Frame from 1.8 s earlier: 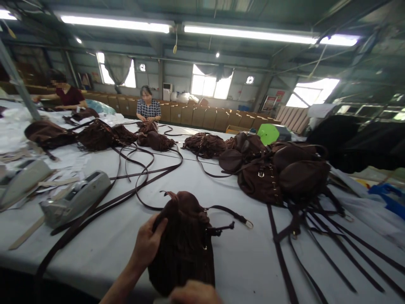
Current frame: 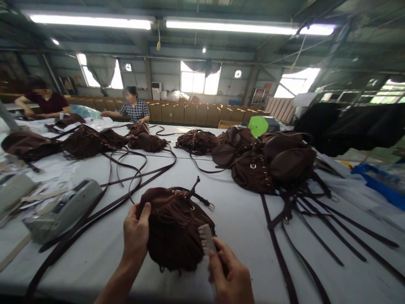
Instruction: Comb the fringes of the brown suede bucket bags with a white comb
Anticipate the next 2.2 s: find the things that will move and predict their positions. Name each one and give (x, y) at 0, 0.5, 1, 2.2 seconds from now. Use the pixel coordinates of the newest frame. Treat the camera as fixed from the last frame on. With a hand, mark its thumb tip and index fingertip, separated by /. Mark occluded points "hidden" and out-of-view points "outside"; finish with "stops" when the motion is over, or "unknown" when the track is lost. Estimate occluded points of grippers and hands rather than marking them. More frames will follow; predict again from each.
brown suede fringed bucket bag: (176, 230) (190, 268) (189, 276) (189, 265)
white comb: (208, 241) (211, 248) (214, 256) (279, 290)
left hand: (152, 202)/(152, 202) (172, 261)/(164, 249) (172, 226)/(175, 233) (168, 232)/(165, 215)
right hand: (208, 251)/(202, 241) (230, 278)/(216, 246) (221, 264)/(214, 241) (282, 298)/(272, 274)

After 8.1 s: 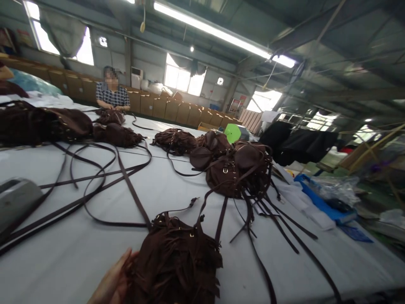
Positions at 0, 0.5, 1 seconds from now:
brown suede fringed bucket bag: hidden (175, 280) outside

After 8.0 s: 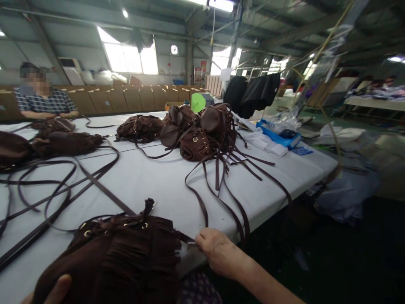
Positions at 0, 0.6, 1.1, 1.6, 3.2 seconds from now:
brown suede fringed bucket bag: hidden (141, 251) (143, 242) (141, 244) (145, 239)
white comb: (189, 245) (226, 276) (171, 223) (164, 234) (179, 231)
right hand: (207, 245)/(200, 247) (239, 256)/(228, 260) (183, 216)/(168, 219) (174, 228)/(159, 232) (187, 227)/(182, 225)

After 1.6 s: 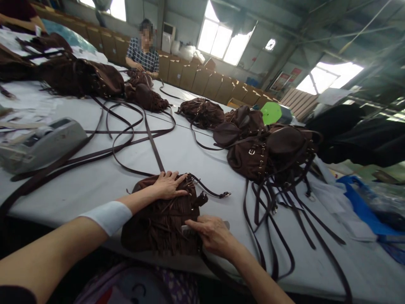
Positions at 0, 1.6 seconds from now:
white comb: (189, 229) (205, 239)
right hand: (201, 231)/(186, 223) (216, 243)/(209, 234)

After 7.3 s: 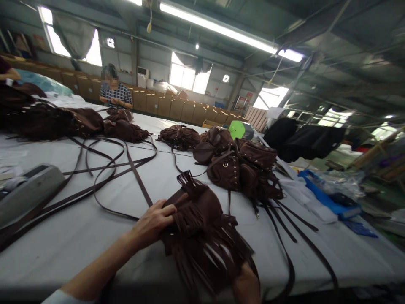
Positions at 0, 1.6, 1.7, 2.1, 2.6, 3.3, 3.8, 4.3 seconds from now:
brown suede fringed bucket bag: (201, 232) (191, 254) (190, 252) (185, 233) (185, 231) (174, 245) stops
white comb: hidden hidden hidden (255, 278) (202, 250) (224, 253) (213, 247) (204, 207)
right hand: (230, 257)/(229, 251) (223, 259)/(217, 254) (225, 260)/(220, 253) (256, 281)/(248, 282) (180, 265)/(186, 247) (214, 248)/(213, 252) (216, 253)/(211, 245) (175, 234)/(167, 233)

